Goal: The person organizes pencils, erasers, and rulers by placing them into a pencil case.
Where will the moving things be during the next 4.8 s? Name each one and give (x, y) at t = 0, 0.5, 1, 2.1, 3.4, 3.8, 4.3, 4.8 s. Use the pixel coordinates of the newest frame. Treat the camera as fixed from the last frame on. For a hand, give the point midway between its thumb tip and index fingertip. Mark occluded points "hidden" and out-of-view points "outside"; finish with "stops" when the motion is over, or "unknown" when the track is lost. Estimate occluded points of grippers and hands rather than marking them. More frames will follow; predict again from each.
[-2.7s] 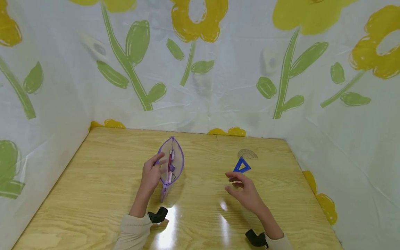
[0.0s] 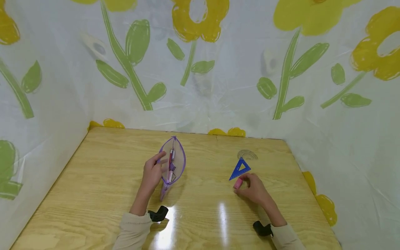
pink eraser: (238, 184) (238, 184) (239, 183) (215, 170) (182, 153) (181, 153) (178, 159) (175, 166)
right hand: (236, 187) (237, 187) (237, 185) (214, 172) (180, 156) (178, 154) (178, 154) (188, 157)

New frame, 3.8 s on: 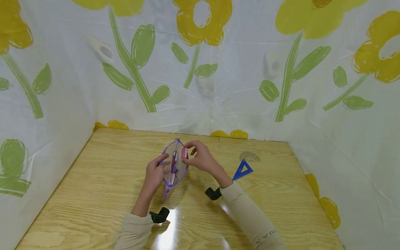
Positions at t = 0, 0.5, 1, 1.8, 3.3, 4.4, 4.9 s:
pink eraser: (184, 153) (181, 160) (178, 167) (180, 169) stops
blue triangle ruler: (243, 169) (243, 169) (243, 169) (243, 169) (240, 171) (232, 177) (226, 174)
right hand: (181, 155) (181, 155) (191, 157) (230, 166) (240, 170) (234, 174) (228, 176)

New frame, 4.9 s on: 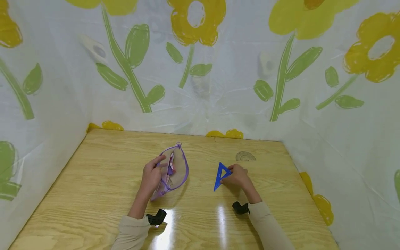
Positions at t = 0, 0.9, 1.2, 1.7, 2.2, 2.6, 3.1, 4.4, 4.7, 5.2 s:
blue triangle ruler: (221, 174) (220, 175) (222, 174) (224, 173) (222, 171) (216, 168) (204, 154) (176, 171) stops
right hand: (224, 176) (220, 175) (222, 173) (221, 174) (219, 171) (212, 167) (200, 155) (183, 155) (184, 157) (201, 159)

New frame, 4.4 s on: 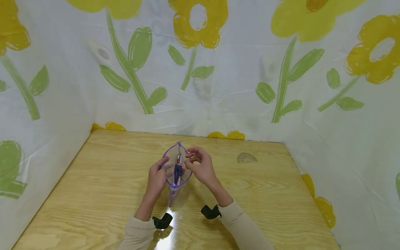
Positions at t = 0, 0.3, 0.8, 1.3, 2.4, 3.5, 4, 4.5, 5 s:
clear plastic protractor: (247, 158) (247, 158) (247, 158) (247, 158) (247, 158) (244, 158) (243, 160) (244, 160) (233, 158)
right hand: (184, 156) (186, 159) (203, 160) (221, 164) (245, 153) (245, 158) (243, 160) (242, 158) (231, 156)

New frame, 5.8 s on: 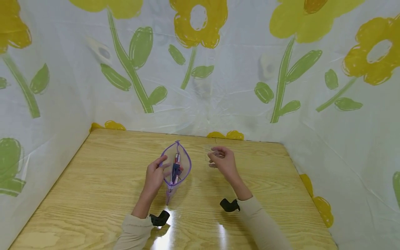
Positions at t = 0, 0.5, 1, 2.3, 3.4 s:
clear mesh pencil case with purple trim: (176, 168) (175, 168) (175, 168) (174, 168) (191, 175)
clear plastic protractor: (211, 151) (205, 149) (195, 150) hidden hidden
left hand: (163, 162) (163, 162) (163, 163) (162, 162) (183, 164)
right hand: (208, 153) (200, 150) (191, 151) (184, 153) (211, 170)

